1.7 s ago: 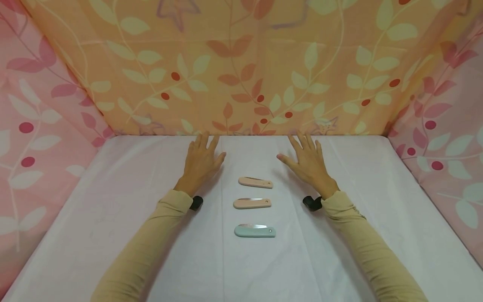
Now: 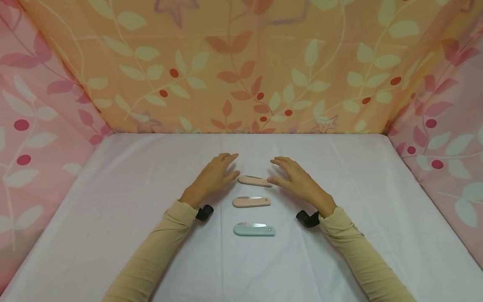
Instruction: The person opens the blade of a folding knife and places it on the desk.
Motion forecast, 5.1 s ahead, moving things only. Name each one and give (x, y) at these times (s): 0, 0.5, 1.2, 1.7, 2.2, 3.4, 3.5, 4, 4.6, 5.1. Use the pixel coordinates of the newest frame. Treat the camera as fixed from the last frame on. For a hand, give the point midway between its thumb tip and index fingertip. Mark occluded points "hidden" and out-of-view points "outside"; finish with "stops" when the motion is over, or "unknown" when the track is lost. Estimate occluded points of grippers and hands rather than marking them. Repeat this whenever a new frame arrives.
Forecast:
left hand: (237, 164) (240, 171) (240, 181) (241, 176) (242, 167) (250, 170) (251, 171) (257, 177) stops
right hand: (269, 171) (267, 178) (267, 184) (266, 184) (266, 182) (265, 175) (265, 175) (263, 177) (266, 176) (267, 172)

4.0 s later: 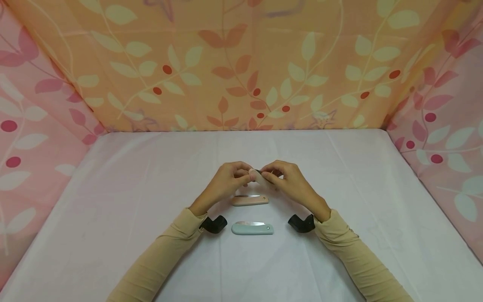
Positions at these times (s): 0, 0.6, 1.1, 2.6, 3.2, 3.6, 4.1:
left hand: (254, 175) (255, 176) (253, 175) (255, 178) (252, 175) (249, 171) (244, 165)
right hand: (261, 175) (263, 174) (265, 170) (264, 170) (270, 165) (275, 163) (279, 163)

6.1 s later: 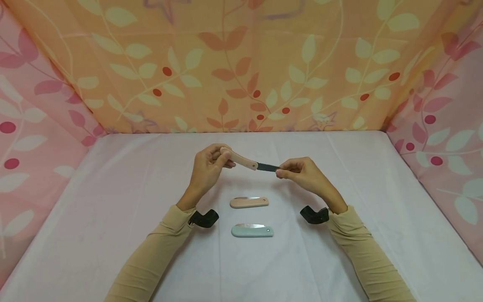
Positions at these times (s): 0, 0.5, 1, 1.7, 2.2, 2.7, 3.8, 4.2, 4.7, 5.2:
left hand: (230, 152) (229, 150) (230, 153) (227, 154) (228, 154) (227, 151) (227, 154) (227, 153) (228, 156) (231, 163)
right hand: (276, 174) (274, 176) (278, 169) (279, 169) (279, 172) (277, 162) (275, 158) (276, 158) (276, 163) (271, 173)

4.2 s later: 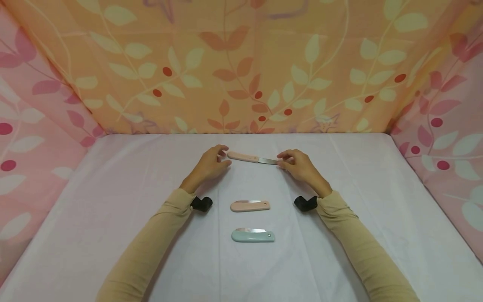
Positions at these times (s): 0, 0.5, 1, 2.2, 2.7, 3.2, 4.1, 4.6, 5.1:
pink folding knife: (250, 206) (250, 206) (250, 206) (250, 206) (250, 206) (251, 206) (253, 196) (253, 189) (255, 192)
left hand: (228, 155) (229, 158) (232, 165) (237, 193) (238, 205) (237, 208) (240, 198) (241, 186) (243, 189)
right hand: (278, 160) (277, 166) (273, 176) (268, 200) (264, 206) (265, 209) (268, 202) (267, 199) (265, 199)

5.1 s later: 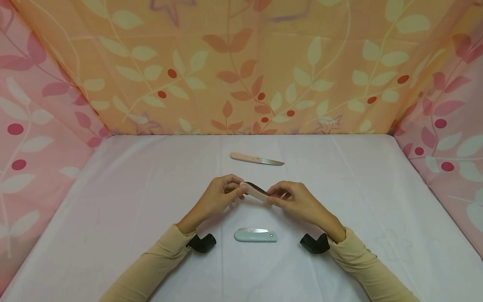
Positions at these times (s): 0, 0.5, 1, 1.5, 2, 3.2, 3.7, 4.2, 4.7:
pink folding knife: (257, 192) (260, 199) (265, 204) (267, 204) (267, 204) (267, 206) (265, 205) (262, 203) (259, 195)
left hand: (246, 188) (252, 197) (257, 202) (256, 201) (256, 201) (258, 204) (255, 205) (251, 199) (244, 190)
right hand: (267, 199) (263, 199) (262, 200) (265, 197) (267, 195) (266, 196) (267, 194) (275, 189) (281, 184)

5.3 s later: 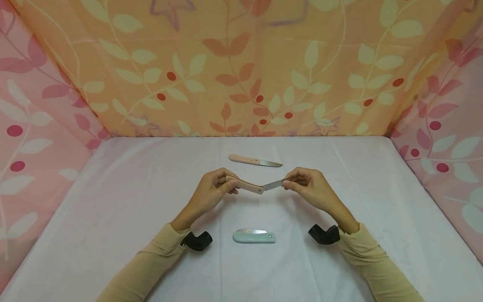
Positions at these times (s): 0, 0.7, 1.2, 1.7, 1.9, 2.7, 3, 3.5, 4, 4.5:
pink folding knife: (254, 188) (252, 182) (252, 181) (252, 181) (252, 181) (251, 179) (253, 176) stops
left hand: (237, 183) (233, 177) (235, 177) (233, 179) (230, 176) (225, 174) (227, 172) (227, 173) (226, 173) (229, 176)

